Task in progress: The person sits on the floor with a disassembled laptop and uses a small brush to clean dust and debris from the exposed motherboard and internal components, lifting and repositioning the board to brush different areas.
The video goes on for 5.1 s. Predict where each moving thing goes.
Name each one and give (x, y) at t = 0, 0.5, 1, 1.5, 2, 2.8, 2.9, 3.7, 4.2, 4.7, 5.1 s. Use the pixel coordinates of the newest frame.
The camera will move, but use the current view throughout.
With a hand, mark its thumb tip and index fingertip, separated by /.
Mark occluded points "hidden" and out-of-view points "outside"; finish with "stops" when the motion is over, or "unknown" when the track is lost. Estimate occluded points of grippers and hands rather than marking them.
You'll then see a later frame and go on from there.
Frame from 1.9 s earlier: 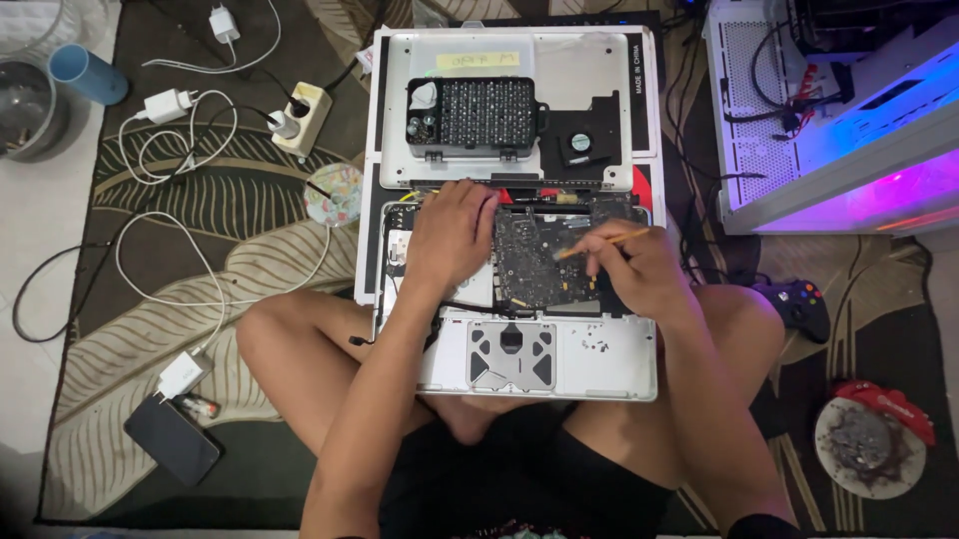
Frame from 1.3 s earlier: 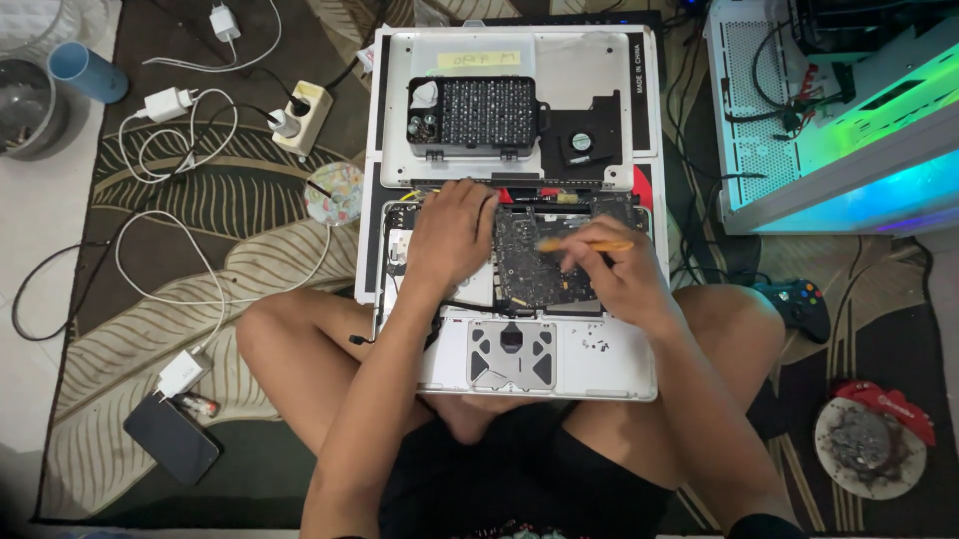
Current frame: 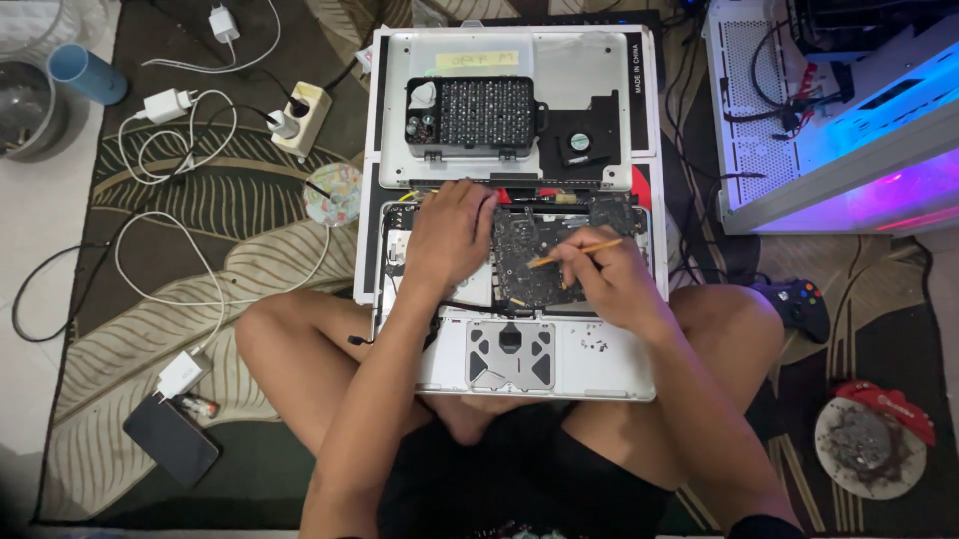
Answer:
small orange-handled brush: (575, 252) (574, 236) (556, 244) (546, 253) (543, 258) (547, 267) (549, 261) (547, 270) (555, 275) (572, 267) (581, 269)
right hand: (563, 245)/(557, 264) (566, 243)/(555, 245) (552, 257)/(535, 245) (546, 261)/(527, 247) (548, 261)/(528, 255) (549, 265)/(530, 267) (549, 264)/(530, 264) (548, 274)/(532, 286) (554, 276)/(544, 294) (572, 266)/(572, 297) (578, 259)/(579, 294)

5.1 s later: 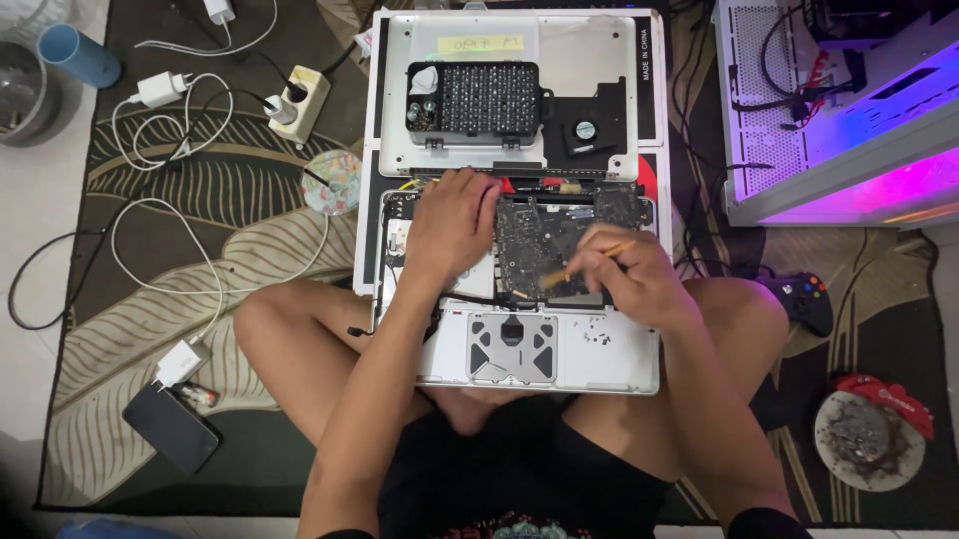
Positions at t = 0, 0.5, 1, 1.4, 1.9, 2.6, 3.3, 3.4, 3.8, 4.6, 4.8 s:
small orange-handled brush: (586, 264) (595, 263) (571, 264) (583, 254) (572, 252) (589, 232) (636, 219) (643, 227) (668, 202) (693, 196) (673, 199)
right hand: (583, 253)/(584, 289) (586, 249)/(583, 280) (570, 254)/(553, 268) (583, 247)/(578, 275) (572, 246)/(559, 261) (587, 232)/(573, 245) (636, 212)/(622, 236) (648, 208)/(629, 230) (680, 192)/(659, 215) (698, 174)/(677, 193) (672, 187)/(655, 211)

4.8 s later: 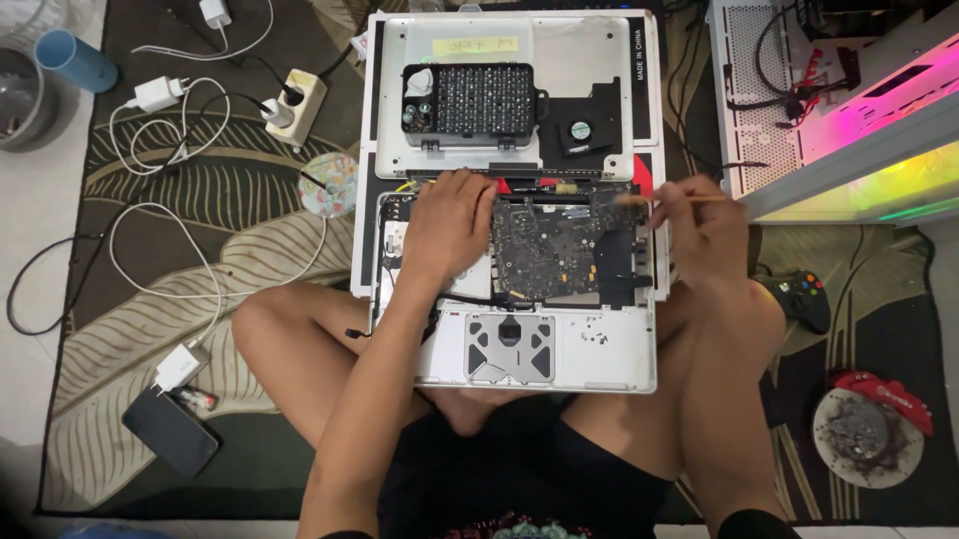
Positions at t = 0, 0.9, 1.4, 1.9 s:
small orange-handled brush: (670, 199) (624, 219) (622, 219) (616, 219)
left hand: (497, 191)/(491, 197) (497, 191)/(490, 195) (497, 190)/(493, 194) (462, 167)/(466, 162)
right hand: (668, 187)/(651, 211) (622, 209)/(614, 235) (614, 207)/(603, 225) (629, 212)/(615, 218)

